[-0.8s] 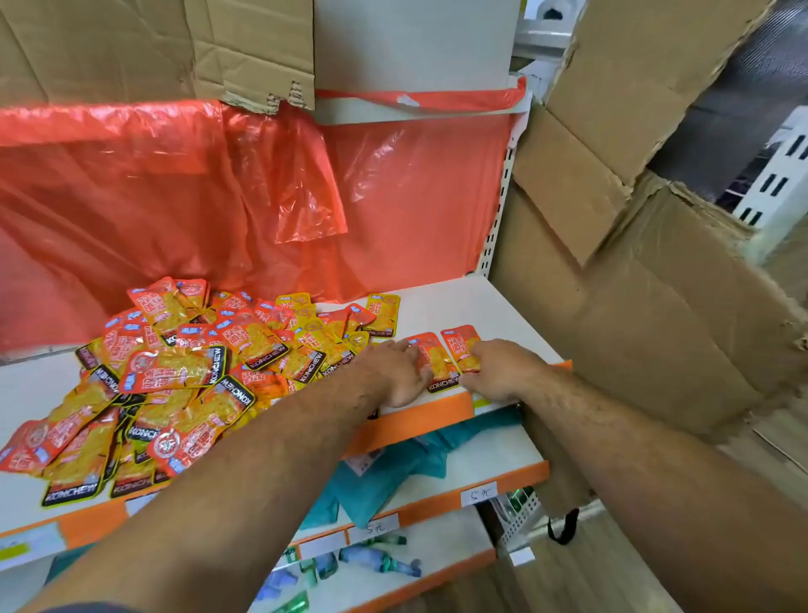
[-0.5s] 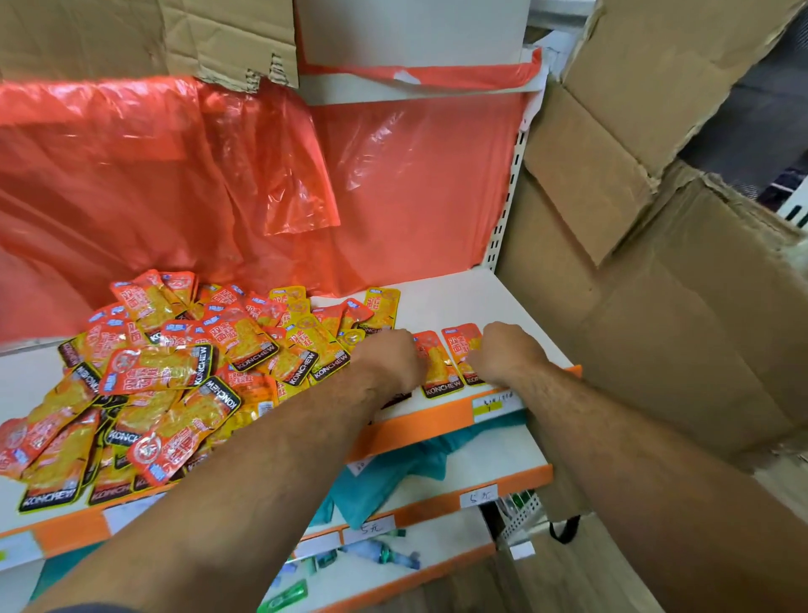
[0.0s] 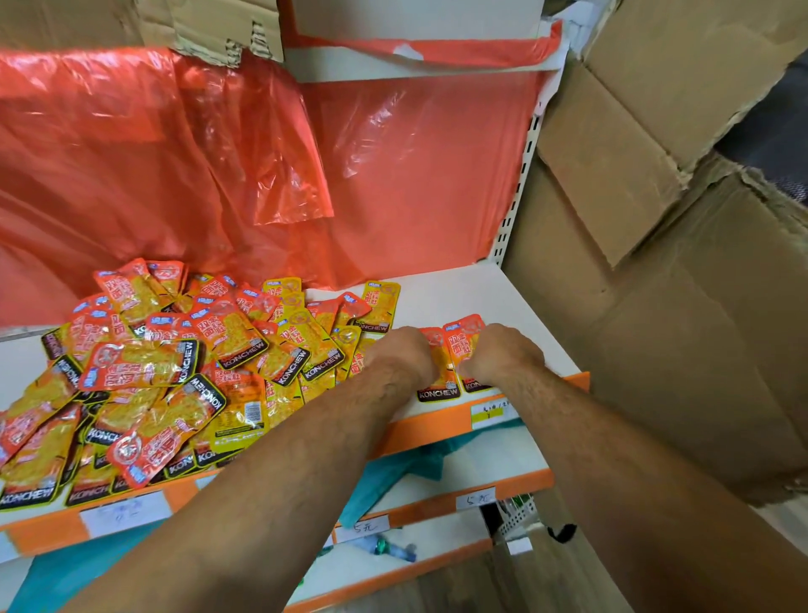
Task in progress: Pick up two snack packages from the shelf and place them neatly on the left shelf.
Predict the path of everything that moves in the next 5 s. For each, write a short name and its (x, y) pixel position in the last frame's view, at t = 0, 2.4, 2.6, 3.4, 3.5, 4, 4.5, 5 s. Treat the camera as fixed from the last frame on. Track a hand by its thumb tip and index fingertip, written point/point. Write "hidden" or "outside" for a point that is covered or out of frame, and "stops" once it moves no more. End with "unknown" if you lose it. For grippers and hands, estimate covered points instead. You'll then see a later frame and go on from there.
red and yellow snack packet: (437, 365) outside hidden hidden hidden outside outside outside
red and yellow snack packet: (468, 351) outside outside hidden outside outside outside outside
left hand: (428, 367)/(420, 362) outside unknown
right hand: (453, 366)/(483, 342) outside outside unknown

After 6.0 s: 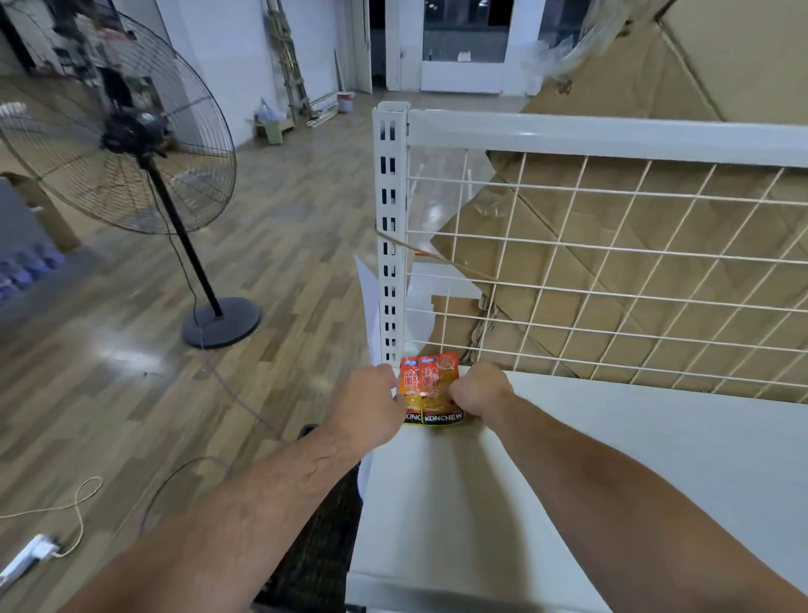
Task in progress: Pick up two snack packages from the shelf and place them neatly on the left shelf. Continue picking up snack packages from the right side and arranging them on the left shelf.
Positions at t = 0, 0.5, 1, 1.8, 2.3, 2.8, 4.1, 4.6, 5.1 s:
left hand: (397, 386)/(393, 380) (413, 392)/(408, 384) (526, 439)/(524, 391) outside outside outside outside outside outside
right hand: (449, 389)/(459, 392) (449, 391)/(465, 383) (544, 463)/(565, 415) outside outside outside outside outside outside

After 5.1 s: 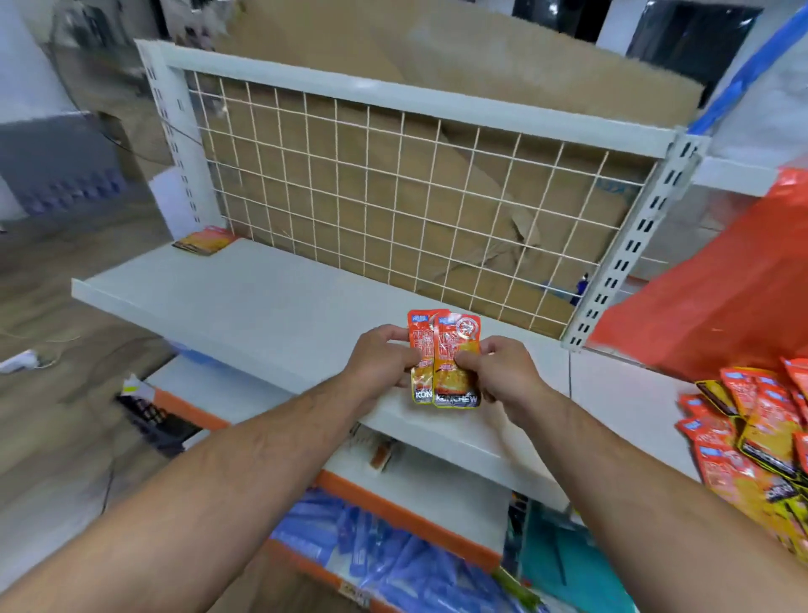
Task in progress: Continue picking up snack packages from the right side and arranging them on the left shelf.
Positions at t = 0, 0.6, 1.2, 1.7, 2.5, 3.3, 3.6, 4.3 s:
red and yellow snack packet: (424, 355) (236, 298) (211, 247) (224, 245) (224, 246) (209, 238) (209, 238) (208, 231)
red and yellow snack packet: (457, 360) (263, 293) (240, 240) (244, 233) (230, 234) (222, 239) (227, 243) (223, 227)
left hand: (424, 356)/(422, 341) (221, 300)/(220, 294) (200, 246)/(195, 239) (212, 230)/(216, 234) (214, 239)/(209, 235) (204, 215)/(206, 215) (206, 217)/(210, 216) (237, 248)/(257, 235)
right hand: (460, 356)/(474, 361) (276, 295)/(285, 298) (249, 244)/(260, 242) (256, 238)/(259, 240) (248, 242)/(248, 242) (241, 243)/(238, 246) (243, 244)/(248, 247) (238, 259)/(273, 247)

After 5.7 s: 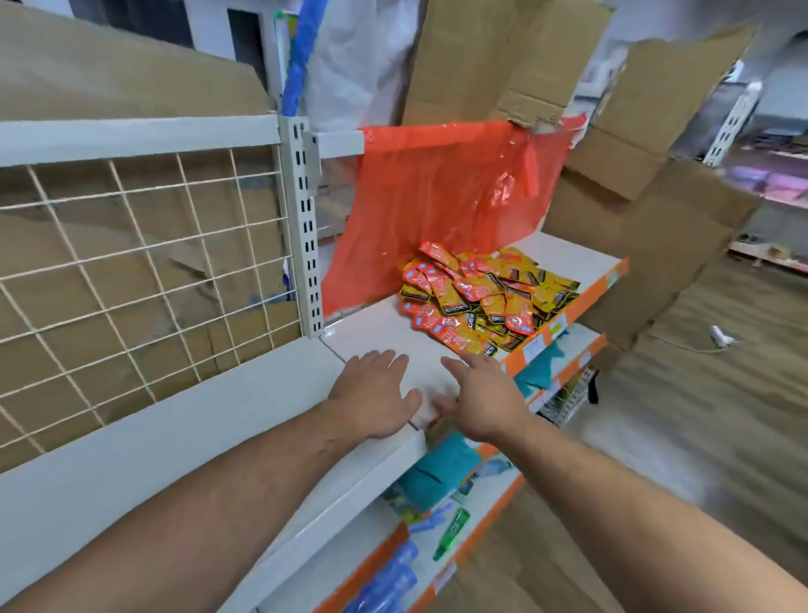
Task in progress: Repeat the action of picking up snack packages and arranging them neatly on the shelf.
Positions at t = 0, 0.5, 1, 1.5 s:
red and yellow snack packet: hidden hidden (442, 345) (426, 352)
left hand: (420, 384)/(406, 349) (443, 329)/(429, 307) (432, 335)/(411, 325) (413, 353)/(394, 348)
right hand: (434, 391)/(446, 353) (457, 342)/(464, 326) (449, 348)/(451, 333) (441, 358)/(438, 333)

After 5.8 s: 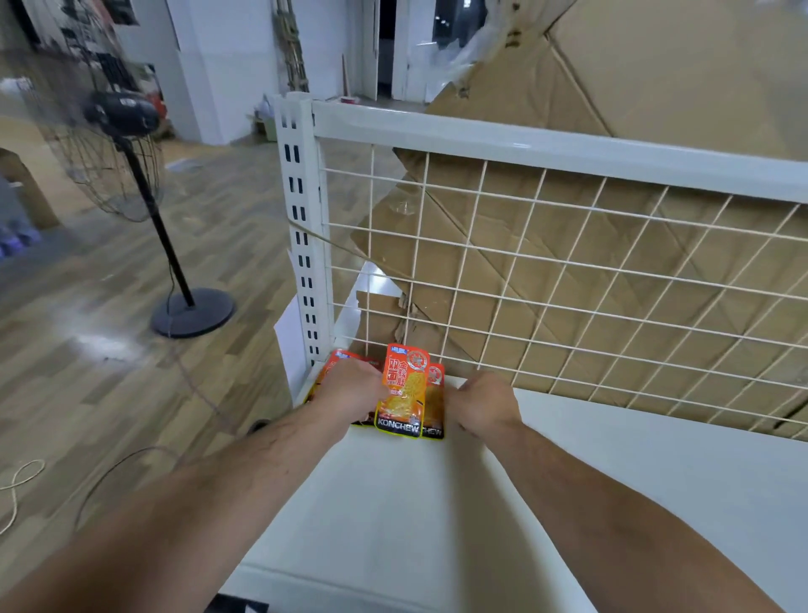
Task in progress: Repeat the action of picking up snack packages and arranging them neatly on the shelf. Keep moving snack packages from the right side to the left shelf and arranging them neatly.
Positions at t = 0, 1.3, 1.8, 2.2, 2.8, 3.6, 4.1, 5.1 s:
red and yellow snack packet: (403, 391) (443, 401) (432, 393) stops
red and yellow snack packet: (432, 401) (407, 387) stops
left hand: (381, 393)/(378, 393) (449, 399)/(430, 380) (561, 476)/(543, 423) outside/(772, 564) outside outside outside outside
right hand: (442, 386)/(454, 405) (514, 421)/(513, 404) (576, 501)/(581, 453) outside outside outside outside outside

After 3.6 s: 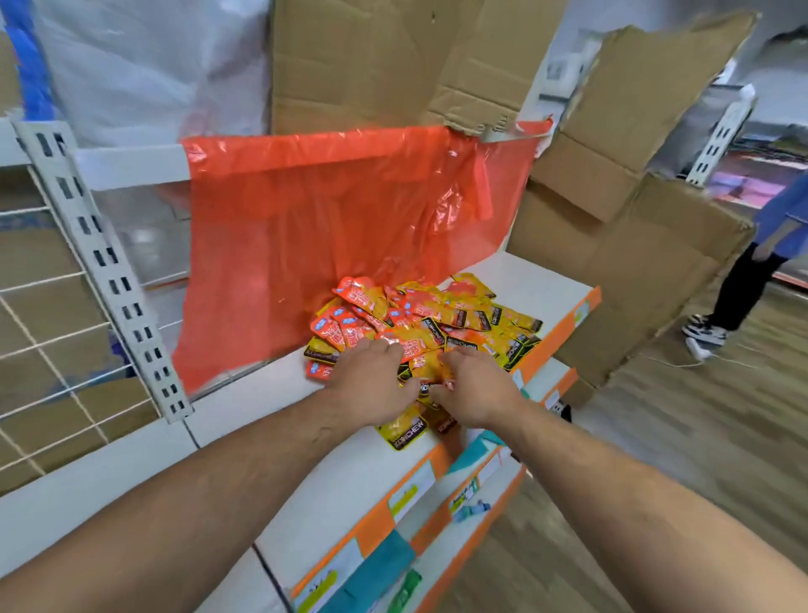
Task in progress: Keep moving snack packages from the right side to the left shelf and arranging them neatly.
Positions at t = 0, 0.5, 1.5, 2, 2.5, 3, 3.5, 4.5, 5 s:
red and yellow snack packet: (461, 377) (461, 377) (446, 362) (365, 424) outside hidden hidden hidden hidden
red and yellow snack packet: hidden hidden (416, 321) (363, 378) outside outside hidden outside outside
left hand: (415, 376)/(397, 353) (416, 340)/(393, 337) (444, 376)/(419, 362) (339, 414)/(325, 412) outside unknown
right hand: (428, 387)/(442, 358) (416, 348)/(402, 319) (418, 329)/(436, 318) (360, 392)/(386, 367) outside outside unknown

